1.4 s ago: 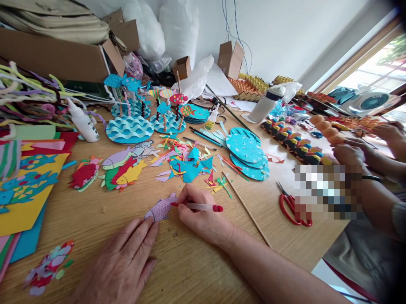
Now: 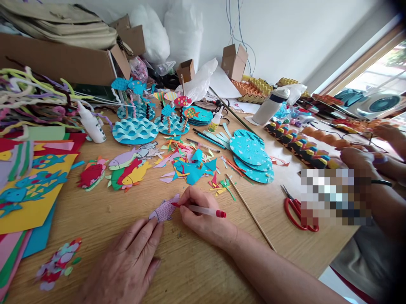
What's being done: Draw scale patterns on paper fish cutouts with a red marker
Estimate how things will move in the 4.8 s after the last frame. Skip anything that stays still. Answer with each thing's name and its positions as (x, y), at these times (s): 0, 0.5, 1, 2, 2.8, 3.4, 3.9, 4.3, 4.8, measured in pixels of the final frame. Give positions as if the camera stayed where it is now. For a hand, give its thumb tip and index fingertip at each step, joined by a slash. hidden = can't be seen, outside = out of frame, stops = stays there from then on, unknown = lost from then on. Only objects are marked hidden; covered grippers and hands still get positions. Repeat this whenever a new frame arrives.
red marker pen: (200, 209) (200, 210) (199, 211) (201, 205) (205, 206) (192, 203) (192, 204) (198, 202) (196, 196)
left hand: (154, 255)/(163, 227) (155, 254)/(166, 224) (153, 254)/(166, 224) (154, 254)/(163, 224) (146, 238)/(147, 245) (139, 227)/(145, 213) (157, 222)/(157, 204) (157, 214)/(157, 195) (156, 222)/(167, 203)
right hand: (184, 209)/(181, 208) (183, 209)/(181, 208) (184, 211)/(181, 210) (187, 208)/(183, 207) (185, 202)/(184, 204) (181, 201)/(175, 193) (182, 202)/(175, 195) (184, 200)/(179, 194) (185, 200)/(177, 188)

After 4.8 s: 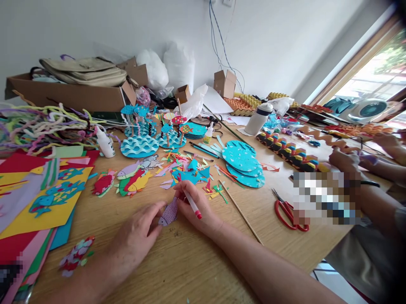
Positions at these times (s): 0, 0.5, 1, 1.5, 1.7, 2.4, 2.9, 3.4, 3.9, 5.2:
red marker pen: (190, 198) (186, 201) (204, 201) (201, 208) stops
left hand: (157, 222)/(166, 206) (155, 242)/(173, 235) (155, 238)/(171, 233) (156, 241)/(173, 230) (157, 243)/(172, 230) (155, 242)/(171, 231) (155, 244)/(170, 231) (163, 236)/(174, 223) (172, 234)/(180, 216) (171, 233)/(180, 215)
right hand: (181, 202)/(174, 191) (180, 199)/(172, 193) (190, 202)/(187, 200) (189, 209)/(186, 209) (187, 209)/(185, 209) (187, 212)/(184, 211) stops

